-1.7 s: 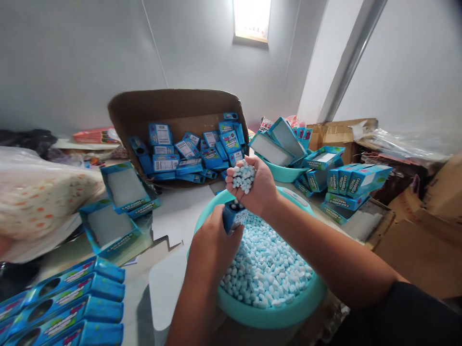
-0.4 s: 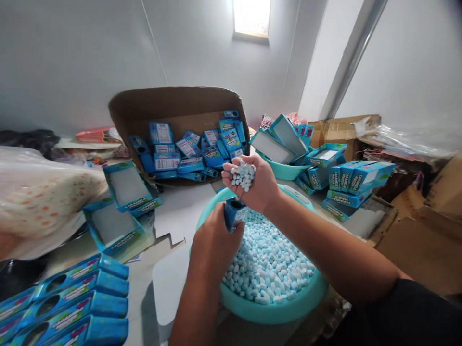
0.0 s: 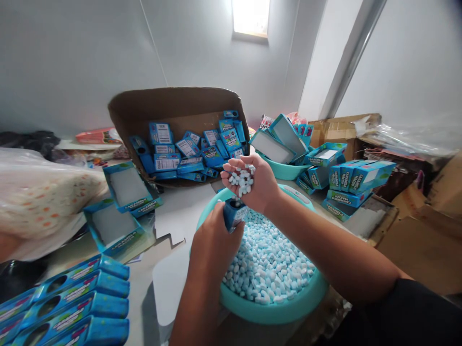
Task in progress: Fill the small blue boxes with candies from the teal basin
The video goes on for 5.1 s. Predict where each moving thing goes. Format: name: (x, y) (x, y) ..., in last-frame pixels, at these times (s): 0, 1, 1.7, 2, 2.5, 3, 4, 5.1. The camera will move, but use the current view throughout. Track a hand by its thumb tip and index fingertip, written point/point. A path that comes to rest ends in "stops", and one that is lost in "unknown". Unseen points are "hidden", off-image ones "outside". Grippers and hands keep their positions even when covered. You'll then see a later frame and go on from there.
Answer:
small blue candy box: (234, 214) (234, 214) (234, 214) (234, 215) (234, 214) (233, 214) (218, 207) (218, 213)
left hand: (239, 220)/(231, 214) (239, 220)/(230, 212) (238, 221)/(231, 215) (238, 221)/(230, 213) (238, 221)/(231, 213) (238, 220)/(231, 213) (227, 213)/(213, 207) (227, 214)/(215, 208)
right hand: (240, 158)/(238, 162) (238, 156)/(236, 166) (239, 155)/(238, 166) (239, 153)/(235, 167) (234, 150)/(227, 168) (230, 149)/(220, 173) (222, 185)/(226, 194) (220, 196)/(219, 205)

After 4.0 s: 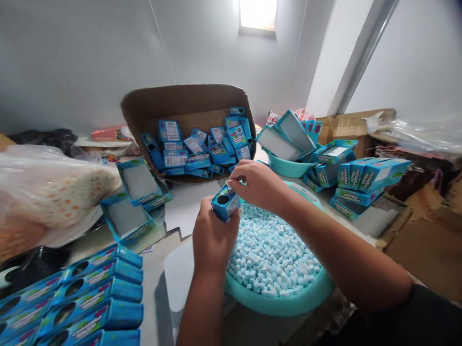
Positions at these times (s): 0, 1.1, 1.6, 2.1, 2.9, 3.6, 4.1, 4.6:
small blue candy box: (226, 203) (226, 209) (223, 209) (225, 208) (214, 199) (215, 200) (215, 197) (205, 197)
left hand: (235, 208)/(221, 203) (235, 210)/(223, 204) (233, 212)/(223, 204) (234, 211)/(223, 204) (230, 205)/(209, 202) (231, 206)/(210, 202) (225, 205)/(205, 197) (221, 203)/(201, 203)
right hand: (231, 181)/(234, 190) (229, 191)/(228, 201) (225, 194)/(229, 207) (224, 187)/(214, 196) (232, 249)/(231, 211) (251, 238)/(237, 211) (223, 214)/(220, 207) (217, 218)/(218, 215)

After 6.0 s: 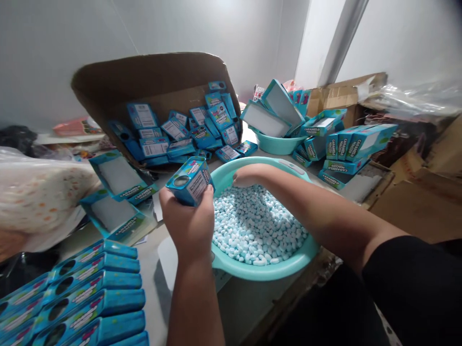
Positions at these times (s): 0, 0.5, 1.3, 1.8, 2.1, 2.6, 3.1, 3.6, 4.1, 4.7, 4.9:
small blue candy box: (191, 182) (193, 182) (197, 182) (198, 182) (201, 181) (202, 181) (204, 182) (205, 182) (212, 184) (234, 195) (233, 195)
handful of blue and white candies: hidden hidden hidden hidden hidden hidden hidden (233, 196) (235, 160) (220, 161) (218, 159)
left hand: (209, 186)/(187, 187) (211, 186)/(188, 188) (215, 187)/(193, 185) (216, 187)/(194, 185) (217, 188)/(196, 185) (217, 189)/(198, 185) (218, 190)/(200, 187) (219, 189)/(200, 185) (222, 193)/(207, 185) (236, 204)/(229, 198) (237, 203)/(227, 196)
right hand: (236, 184)/(239, 184) (226, 190)/(236, 191) (218, 203)/(231, 204) (220, 217)/(230, 213) (221, 228)/(227, 218) (237, 249)/(223, 226) (241, 245)/(221, 226) (238, 217)/(237, 205) (231, 173)/(234, 170) (197, 148)/(213, 151) (197, 143)/(214, 148)

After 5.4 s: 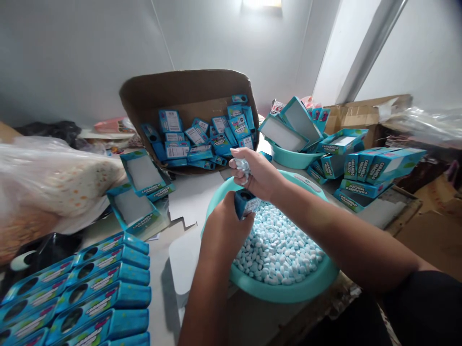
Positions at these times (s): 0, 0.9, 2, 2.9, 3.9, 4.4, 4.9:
small blue candy box: (246, 204) (246, 205) (245, 203) (243, 202) (237, 195) (179, 198) (166, 224)
handful of blue and white candies: (243, 167) (246, 169) (244, 170) (239, 176) hidden hidden hidden
left hand: (250, 211)/(240, 205) (249, 211)/(240, 206) (249, 211)/(240, 203) (247, 209)/(240, 203) (243, 202)/(231, 196) (199, 202)/(180, 198) (185, 223)/(163, 213)
right hand: (228, 150)/(237, 156) (232, 150)/(245, 160) (235, 146)/(247, 161) (237, 143)/(241, 160) (236, 139)/(236, 157) (230, 204)/(235, 206) (233, 214)/(237, 212)

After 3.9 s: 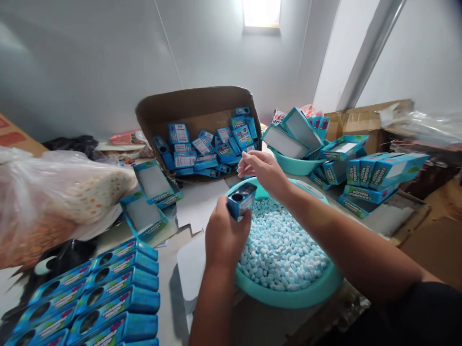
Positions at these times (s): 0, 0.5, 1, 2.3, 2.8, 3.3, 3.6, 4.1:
small blue candy box: (242, 202) (188, 206) (178, 229) (196, 252) stops
pinch of blue and white candies: hidden hidden hidden (243, 194) (239, 195) (226, 197) (186, 235) hidden
left hand: (248, 209)/(236, 203) (207, 209)/(189, 205) (194, 229)/(174, 219) (169, 244)/(153, 240) (165, 239)/(157, 237) (164, 237)/(164, 230) (158, 238)/(167, 229) (164, 237)/(182, 233)
right hand: (241, 151)/(240, 167) (235, 211)/(240, 213) (238, 221)/(242, 219) (242, 202)/(238, 198) (235, 204)/(231, 200) (218, 207)/(215, 202) (186, 245)/(181, 245) (187, 250)/(180, 257)

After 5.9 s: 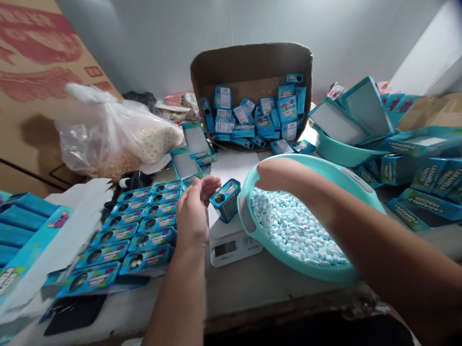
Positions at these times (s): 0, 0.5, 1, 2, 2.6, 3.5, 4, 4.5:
small blue candy box: (226, 199) (226, 199) (226, 199) (199, 181) (197, 186) stops
small blue candy box: hidden hidden hidden hidden hidden (247, 131) (252, 131) (255, 147)
left hand: (198, 176)/(213, 179) (199, 178)/(210, 179) (216, 183)/(218, 179) (192, 182)/(197, 172) (192, 189)/(192, 176) (249, 137)/(247, 122) (253, 123)/(246, 124) (260, 142)/(252, 142)
right hand: (257, 182)/(263, 184) (262, 201)/(262, 200) (266, 198)/(264, 198) (266, 202)/(262, 195) (265, 206)/(261, 196) (245, 194)/(247, 199) unknown

